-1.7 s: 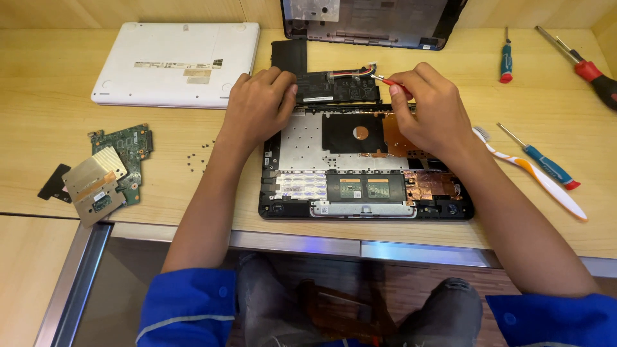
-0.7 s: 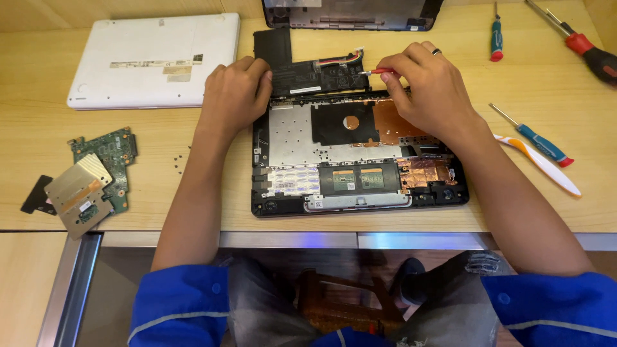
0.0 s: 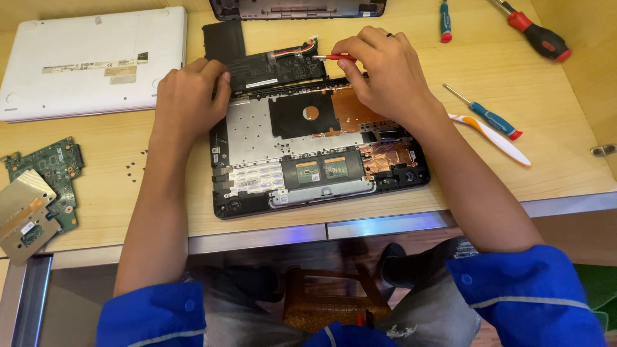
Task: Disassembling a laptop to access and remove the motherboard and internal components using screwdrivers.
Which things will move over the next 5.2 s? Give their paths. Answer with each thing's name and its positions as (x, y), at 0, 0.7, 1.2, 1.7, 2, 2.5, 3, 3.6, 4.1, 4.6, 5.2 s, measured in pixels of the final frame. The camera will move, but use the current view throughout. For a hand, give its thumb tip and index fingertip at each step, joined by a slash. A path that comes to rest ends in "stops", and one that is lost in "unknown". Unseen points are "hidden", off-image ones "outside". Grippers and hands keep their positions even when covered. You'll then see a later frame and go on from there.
thin red screwdriver: (335, 57) (327, 65) (346, 49) (340, 48) (339, 51) (341, 56) (339, 58) (340, 58) (336, 63) (336, 61) (342, 61)
left hand: (222, 77)/(219, 81) (219, 79)/(218, 83) (224, 82)/(223, 85) (222, 74)/(223, 78) (215, 71)/(217, 76) (261, 208)/(252, 186) (268, 214)/(249, 195) (260, 211)/(233, 203) (240, 213)/(215, 200) (244, 210)/(221, 198) (242, 214)/(220, 202)

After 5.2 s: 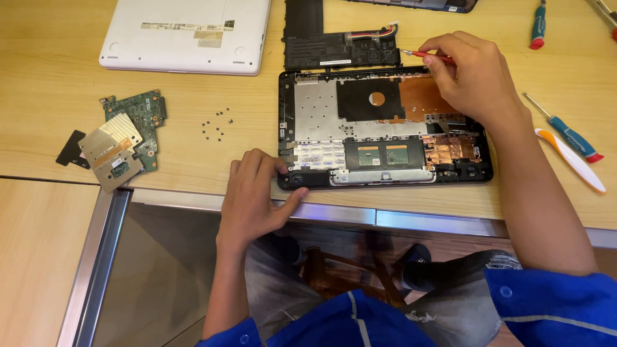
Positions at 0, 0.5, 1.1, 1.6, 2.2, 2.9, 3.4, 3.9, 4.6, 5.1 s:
black open laptop chassis: (384, 127) (384, 127) (385, 127) (378, 133) (393, 119) (413, 106) (411, 113) (408, 122) stops
thin red screwdriver: (424, 55) (422, 56) (421, 57) (478, 20) hidden hidden hidden outside outside outside
left hand: (303, 188)/(284, 174) (345, 187)/(329, 173) (362, 178)/(326, 165) (295, 132)/(273, 136) (292, 126)/(286, 110) (293, 128)/(274, 103) (301, 136)/(284, 109) (299, 144)/(292, 119) (296, 147)/(293, 125) (301, 245)/(304, 242)
right hand: (430, 58)/(422, 53) (427, 60)/(419, 55) (428, 60)/(421, 55) (459, 38)/(479, 27) (478, 23)/(510, 21) unknown

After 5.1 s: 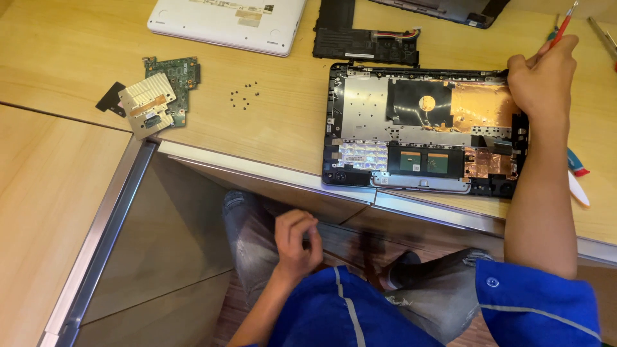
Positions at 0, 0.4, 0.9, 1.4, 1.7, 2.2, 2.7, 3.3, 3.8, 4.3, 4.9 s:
black open laptop chassis: (425, 130) (420, 133) (419, 134) (423, 136) (423, 134) (416, 131) (416, 133) (415, 136) (415, 139) (425, 142) (425, 142)
thin red screwdriver: (562, 29) (534, 37) (529, 39) (524, 41) (523, 44) (519, 37) (520, 39) (550, 28) (558, 26) (589, 28) (584, 168)
left hand: (309, 225)/(313, 222) (344, 277)/(336, 281) (351, 280)/(349, 286) (348, 280)/(347, 283) (349, 280)/(342, 284) (351, 277)/(344, 275) (353, 276)/(346, 275) (352, 274)/(341, 276) (350, 285)/(335, 284) (347, 286)/(339, 277) (375, 217)/(374, 217)
right hand: (524, 58)/(545, 54) (503, 59)/(521, 62) (501, 59)/(519, 65) (493, 56)/(513, 65) (493, 56)/(517, 79) (494, 58)/(520, 57) (495, 59)/(520, 61) (520, 53)/(547, 52) (528, 44)/(549, 50) (607, 33)/(584, 64) (530, 169)/(558, 176)

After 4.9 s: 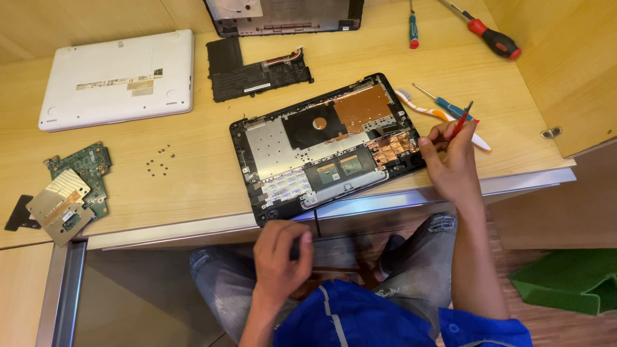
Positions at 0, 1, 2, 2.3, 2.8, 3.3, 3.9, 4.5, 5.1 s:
black open laptop chassis: (326, 149) (323, 149) (315, 147) stops
thin red screwdriver: (460, 122) (450, 140) (312, 163) (312, 161) (314, 159) (310, 159) hidden hidden hidden
left hand: (305, 232)/(305, 233) (262, 223)/(252, 200) (302, 184)/(296, 159) (302, 185)/(298, 162) (305, 187)/(300, 163) (305, 186)/(298, 164) (288, 174)/(278, 163) (288, 175)/(280, 166) (289, 175)/(281, 168)
right hand: (423, 138)/(446, 136) (418, 152)/(436, 151) (320, 160)/(326, 157) (324, 158)/(329, 155) (327, 152)/(328, 153) (322, 148)/(325, 151) (311, 155)/(313, 156) (316, 154)/(321, 152) (313, 149)/(312, 156)

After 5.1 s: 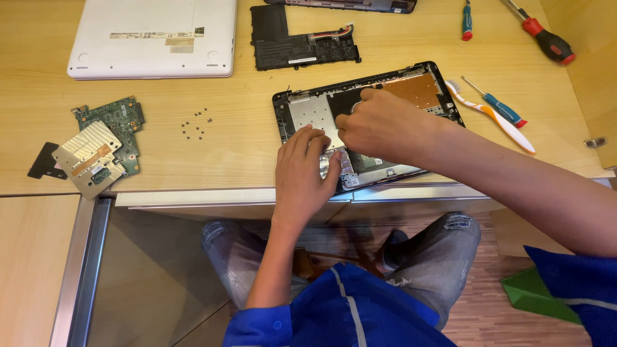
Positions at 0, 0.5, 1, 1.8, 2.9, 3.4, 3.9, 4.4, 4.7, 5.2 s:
thin red screwdriver: hidden hidden hidden hidden hidden (347, 126) (341, 129) (356, 122) (360, 114) (355, 119)
left hand: (338, 154)/(329, 146) (338, 154)/(329, 146) (338, 155)/(328, 146) (337, 155)/(328, 145) (335, 149)/(328, 140) (331, 142)/(324, 131) (322, 138)/(323, 133) (271, 125)/(272, 125) (245, 128)/(245, 126) (248, 127)/(249, 126)
right hand: (366, 130)/(363, 137) (364, 134)/(361, 136) (360, 136)/(349, 136) (359, 136)/(354, 140) (364, 130)/(365, 129) (354, 123)/(367, 121) (347, 125)/(353, 134) (364, 117)/(361, 129) (370, 110)/(364, 122) (364, 115)/(362, 125)

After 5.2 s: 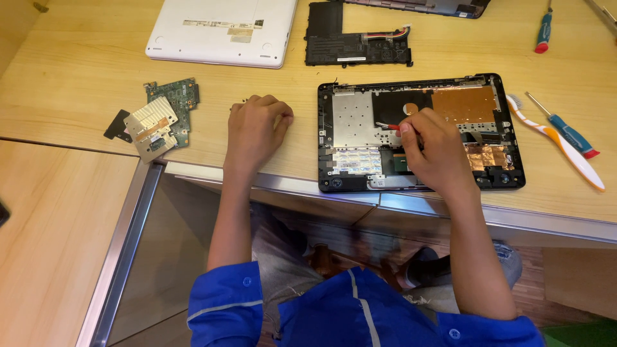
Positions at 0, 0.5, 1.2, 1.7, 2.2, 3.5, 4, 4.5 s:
left hand: (288, 121)/(289, 120) (290, 121)/(294, 118) (286, 125)/(289, 121) (285, 110)/(288, 107) (292, 116)/(297, 110) unknown

